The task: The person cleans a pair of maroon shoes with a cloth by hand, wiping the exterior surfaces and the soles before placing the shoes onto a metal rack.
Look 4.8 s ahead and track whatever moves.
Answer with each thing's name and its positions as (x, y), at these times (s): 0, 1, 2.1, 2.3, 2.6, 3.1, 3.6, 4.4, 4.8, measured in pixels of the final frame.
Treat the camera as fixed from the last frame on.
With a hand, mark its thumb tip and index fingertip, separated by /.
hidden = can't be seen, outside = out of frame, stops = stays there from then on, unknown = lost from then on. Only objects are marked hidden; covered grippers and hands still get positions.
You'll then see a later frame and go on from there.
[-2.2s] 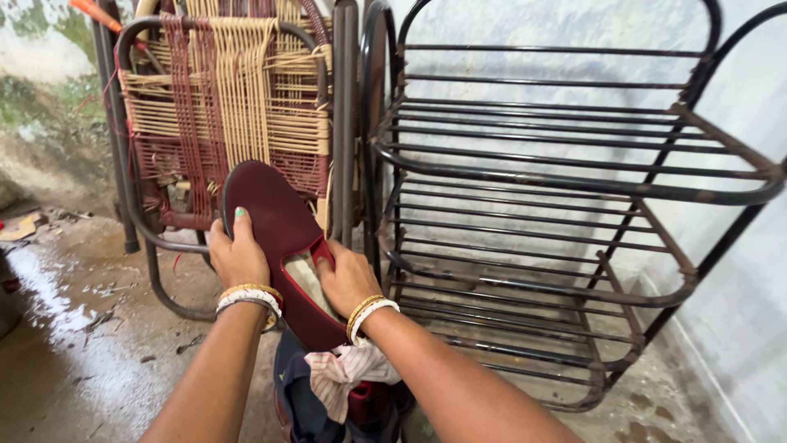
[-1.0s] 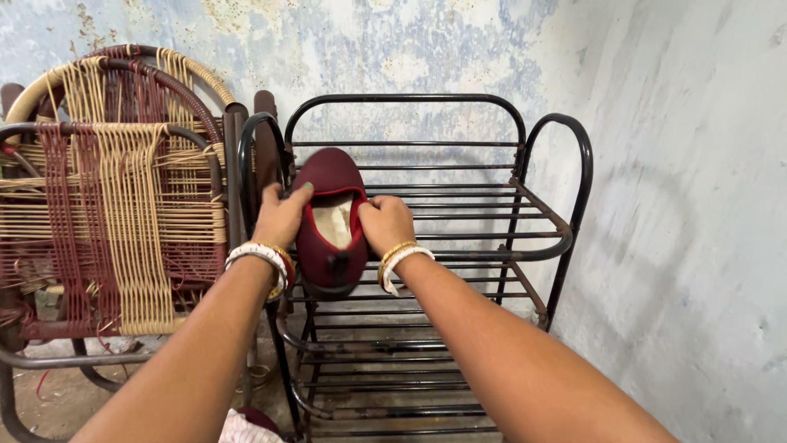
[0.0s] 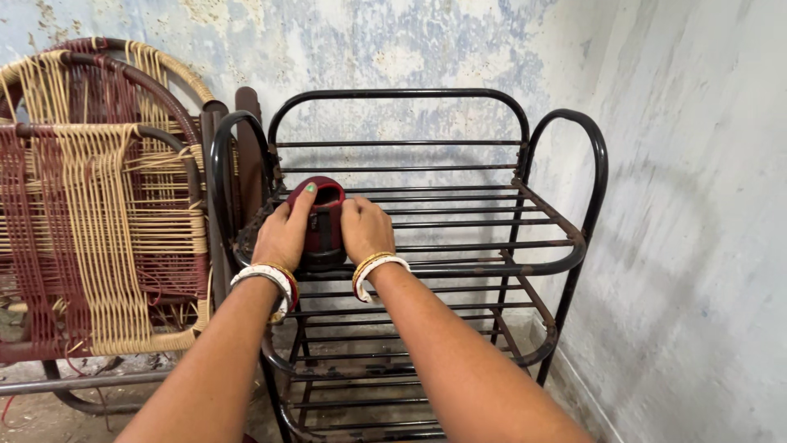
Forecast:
maroon slip-on shoe: (320, 223) (317, 217) (316, 209) (309, 212) (318, 219) stops
left hand: (309, 187)/(298, 203) (277, 205)/(276, 205) (323, 224)/(279, 176) (311, 222)/(271, 181) (253, 251)/(233, 209) (181, 333)/(165, 295) (212, 426)/(189, 400) (224, 442)/outside outside
right hand: (352, 200)/(348, 208) (294, 238)/(340, 184) (330, 204)/(331, 187) (327, 211)/(328, 181) (273, 260)/(256, 202) (196, 384)/(167, 333) outside/(206, 409) outside outside

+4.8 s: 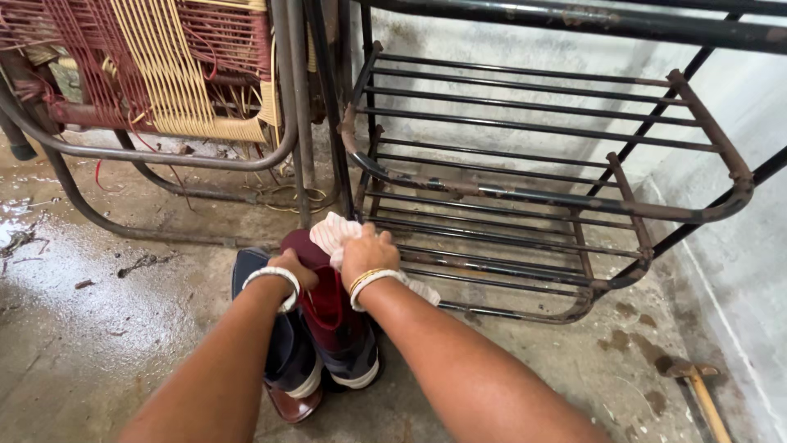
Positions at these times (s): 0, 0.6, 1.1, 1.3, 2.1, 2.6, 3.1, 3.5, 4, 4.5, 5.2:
maroon slip-on shoe: (322, 290) (335, 291) (269, 291) hidden hidden hidden hidden hidden hidden hidden hidden
pale striped cloth: (341, 239) (340, 226) (244, 189) hidden hidden hidden hidden hidden hidden hidden hidden
left hand: (314, 281)/(291, 258) (312, 264)/(305, 243) (288, 222)/(277, 212) (249, 178)/(220, 159) (32, 90)/(141, 90) (85, 122)/(176, 112) (107, 126)/(196, 124) (152, 144)/(191, 150) (56, 115)/(129, 113) (90, 120)/(175, 114) (104, 128)/(177, 125)
right hand: (343, 251)/(340, 242) (334, 273)/(341, 247) (303, 239)/(305, 206) (287, 206)/(286, 179) (218, 66)/(234, 16) (294, 161)/(277, 138) (279, 199)/(211, 175) (225, 124)/(167, 9) (310, 195)/(321, 161) (297, 195)/(273, 162) (290, 215)/(287, 174)

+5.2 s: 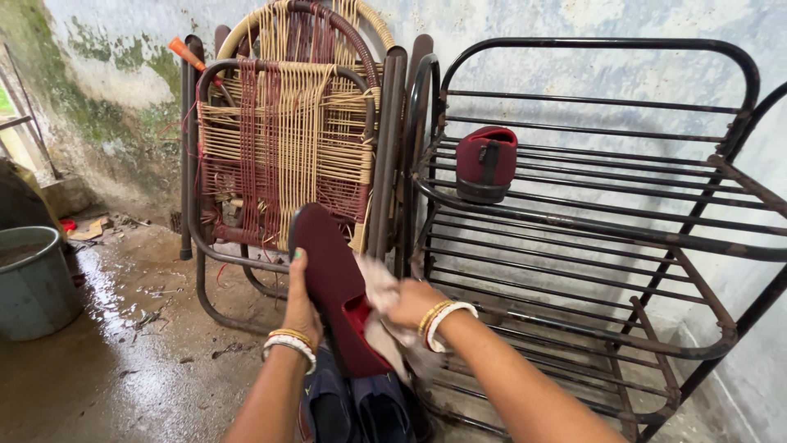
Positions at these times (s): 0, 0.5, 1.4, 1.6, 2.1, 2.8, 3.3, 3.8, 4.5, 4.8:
maroon slip-on shoe: (341, 292) (366, 325) (329, 279) (331, 283) (319, 276) (301, 270) (346, 300) (336, 294) (325, 278) (354, 308)
pale striped cloth: (389, 313) (340, 235) (363, 282) (366, 279) (371, 302) (352, 338) (350, 228) (383, 236) (407, 322) (359, 221)
left hand: (301, 252)/(322, 251) (327, 253)/(358, 254) (286, 239)/(311, 232) (284, 240)/(310, 234) (282, 238)/(313, 238) (268, 243)/(298, 245) (307, 254)/(336, 254) (292, 252)/(319, 251) (276, 243)/(306, 234) (324, 255)/(345, 256)
right hand: (381, 313)/(379, 287) (366, 287)/(345, 235) (374, 319)/(355, 298) (388, 312)/(348, 296) (393, 336)/(375, 321) (386, 377)/(361, 353) (387, 295)/(351, 226) (388, 276)/(384, 219) (406, 308)/(409, 296) (382, 280)/(374, 209)

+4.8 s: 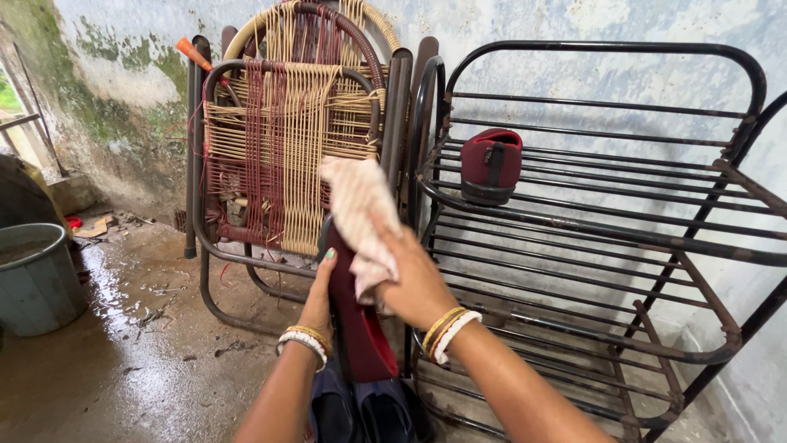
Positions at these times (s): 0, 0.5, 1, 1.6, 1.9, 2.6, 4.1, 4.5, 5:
maroon slip-on shoe: (357, 308) (323, 286) (316, 235) (320, 245) (327, 266) (348, 274) (359, 270) (344, 263) (362, 277)
pale striped cloth: (363, 221) (367, 232) (354, 279) (365, 290) (379, 232) (390, 167) (417, 287) (400, 311) (375, 212)
left hand: (327, 255)/(348, 256) (280, 246)/(308, 246) (298, 204)/(296, 227) (298, 214)/(287, 226) (297, 217)/(288, 240) (316, 221)/(314, 241) (328, 224)/(337, 232) (312, 222)/(325, 228) (325, 224)/(352, 227)
right hand: (385, 280)/(378, 210) (402, 278)/(385, 238) (396, 306)/(360, 281) (399, 314)/(361, 293) (411, 251)/(392, 228) (404, 241)/(388, 174) (429, 281)/(416, 273) (426, 338)/(413, 334) (421, 266)/(383, 219)

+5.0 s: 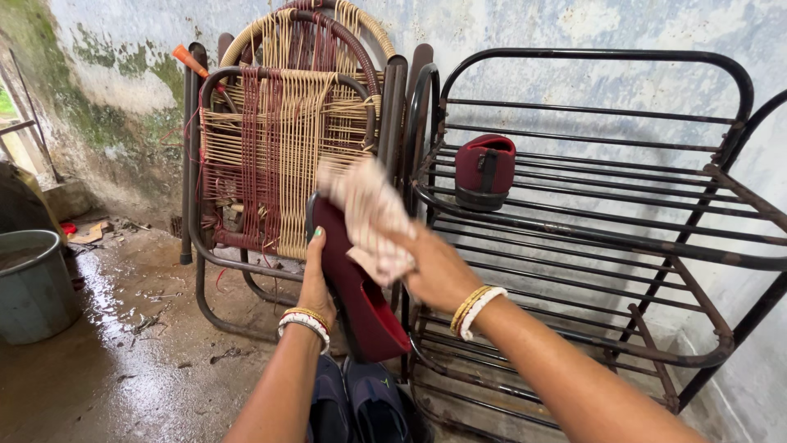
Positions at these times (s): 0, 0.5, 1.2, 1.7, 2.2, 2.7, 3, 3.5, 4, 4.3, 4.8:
maroon slip-on shoe: (357, 283) (363, 296) (363, 317) (306, 271) (320, 257) (348, 266) (357, 273) (367, 292) (360, 286) (354, 275) (325, 257)
pale striped cloth: (369, 218) (354, 207) (343, 238) (426, 299) (384, 317) (391, 290) (406, 256) (391, 233) (406, 285) (395, 265) (408, 339)
left hand: (320, 230)/(347, 232) (323, 234)/(345, 227) (324, 228)/(329, 232) (261, 227)/(272, 243) (293, 221)/(316, 226) (319, 222)/(344, 221) (318, 224)/(342, 225) (341, 236)/(361, 234) (331, 231)/(342, 222) (359, 224)/(338, 216) (312, 219)/(294, 208)
right hand: (415, 271)/(377, 224) (406, 265)/(369, 209) (376, 303)/(355, 227) (418, 299)/(420, 286) (415, 340)/(397, 324) (389, 296)/(369, 268) (418, 304)/(406, 273) (402, 271)/(388, 222) (396, 284)/(385, 249) (385, 270)/(386, 227) (399, 323)/(379, 281)

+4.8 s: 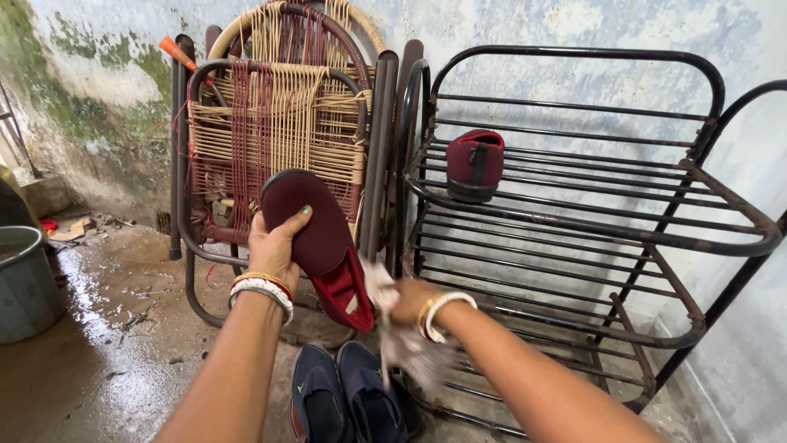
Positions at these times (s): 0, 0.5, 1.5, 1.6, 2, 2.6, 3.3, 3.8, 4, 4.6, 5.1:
maroon slip-on shoe: (320, 247) (314, 252) (311, 261) (318, 266) (307, 257) (306, 257) (324, 263) (330, 290) (327, 289) (318, 267) (322, 275)
pale striped cloth: (401, 327) (352, 234) (374, 251) (352, 199) (418, 354) (392, 337) (401, 335) (383, 282) (361, 272) (401, 334) (348, 237)
left hand: (308, 211)/(289, 199) (306, 215)/(290, 203) (298, 225)/(280, 216) (306, 225)/(287, 217) (290, 219)/(273, 211) (289, 221)/(272, 217) (309, 224)/(298, 214) (319, 239)/(321, 231) (309, 212)/(317, 214) (289, 221)/(287, 214) (312, 229)/(309, 217)
right hand: (392, 311)/(372, 271) (359, 275)/(353, 221) (382, 259)/(375, 230) (371, 231)/(363, 178) (394, 323)/(388, 297) (384, 325)/(383, 302) (393, 313)/(383, 289) (376, 269)/(359, 239) (355, 273)/(345, 240) (387, 309)/(391, 294) (366, 279)/(352, 232)

